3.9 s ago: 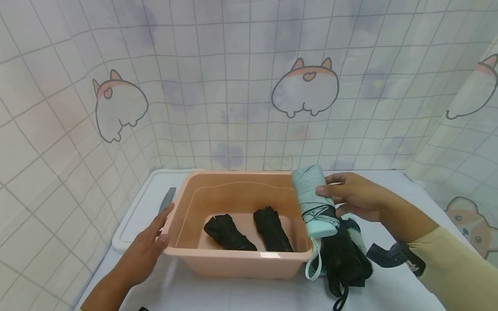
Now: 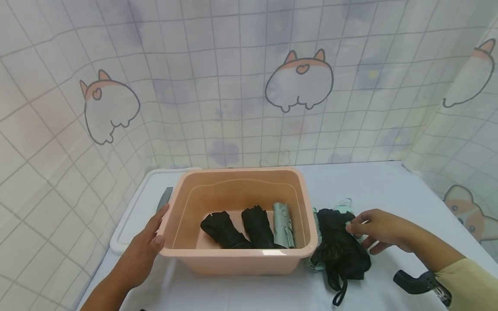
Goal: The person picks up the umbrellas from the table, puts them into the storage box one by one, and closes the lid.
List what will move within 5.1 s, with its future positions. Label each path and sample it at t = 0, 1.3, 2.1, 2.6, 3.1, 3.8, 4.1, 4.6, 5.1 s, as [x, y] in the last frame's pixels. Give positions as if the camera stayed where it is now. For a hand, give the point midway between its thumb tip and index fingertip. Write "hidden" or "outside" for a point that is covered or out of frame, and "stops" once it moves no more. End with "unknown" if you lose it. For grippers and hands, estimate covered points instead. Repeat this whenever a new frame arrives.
black folded umbrella with wrist loop: [339, 245] [338, 245] [341, 236] [347, 223] [350, 212] [346, 201] [341, 196] [333, 191] [323, 188]
right hand: [343, 224] [331, 229] [338, 218] [345, 206] [349, 196] [347, 184] [342, 180] [334, 174] [324, 170]

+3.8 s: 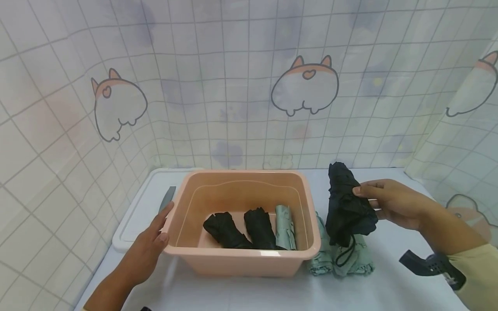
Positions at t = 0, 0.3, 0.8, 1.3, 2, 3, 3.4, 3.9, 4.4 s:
black folded umbrella with wrist loop: [349, 205] [344, 200] [336, 195] [327, 192] [310, 193] [279, 215] [272, 224] stops
right hand: [350, 188] [346, 184] [337, 178] [328, 174] [310, 177] [295, 182] [298, 184] [306, 186] [316, 193]

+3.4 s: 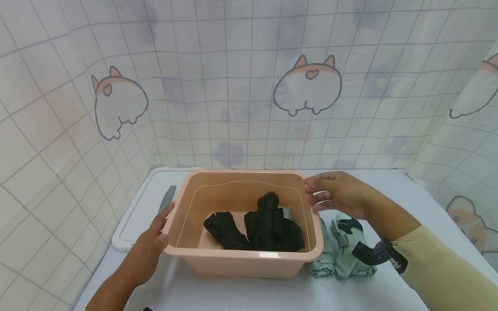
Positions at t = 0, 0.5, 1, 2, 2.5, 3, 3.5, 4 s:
right hand: [300, 185] [309, 187] [319, 194] [355, 215] [361, 224] [358, 233] [354, 235] [350, 235]

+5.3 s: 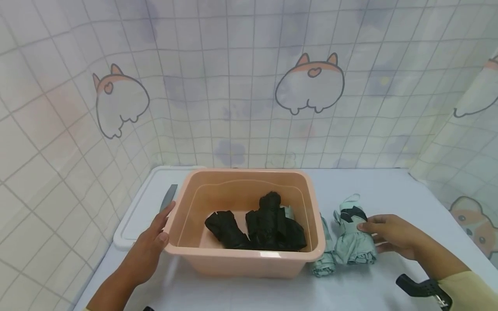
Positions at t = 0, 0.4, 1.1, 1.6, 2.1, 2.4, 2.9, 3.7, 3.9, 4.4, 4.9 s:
mint green folded umbrella with black patch: [354, 232] [356, 224] [357, 210] [355, 201] [349, 196] [342, 194] [329, 191] [304, 191] [300, 191] [293, 193] [282, 194]
right hand: [356, 220] [360, 213] [360, 199] [357, 191] [352, 185] [344, 183] [330, 181] [310, 178] [306, 178] [297, 180] [288, 181]

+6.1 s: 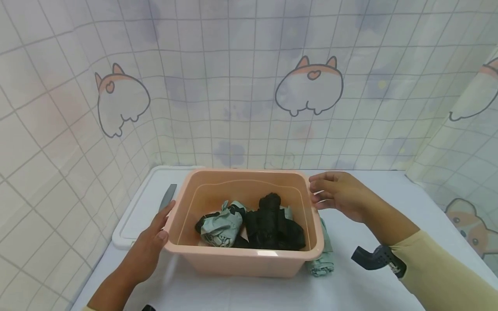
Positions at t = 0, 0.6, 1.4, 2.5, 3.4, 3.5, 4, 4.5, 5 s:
mint green rolled umbrella: [326, 249] [326, 249] [326, 249] [326, 249] [323, 250] [323, 250] [325, 247] [332, 235] [338, 223]
right hand: [305, 182] [324, 195] [329, 220] [317, 234] [313, 235] [312, 235] [316, 230] [326, 222] [335, 210]

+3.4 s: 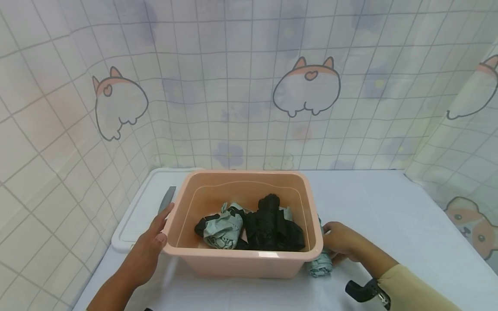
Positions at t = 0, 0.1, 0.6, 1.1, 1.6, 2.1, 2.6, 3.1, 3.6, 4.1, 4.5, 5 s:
mint green rolled umbrella: [323, 251] [323, 251] [325, 247] [331, 235] [337, 222] [341, 212] [340, 202] [337, 195] [328, 191] [314, 191] [305, 191] [295, 192]
right hand: [313, 235] [312, 235] [315, 230] [325, 223] [334, 210] [337, 201] [333, 192] [329, 185] [321, 181] [308, 180] [299, 181] [290, 181]

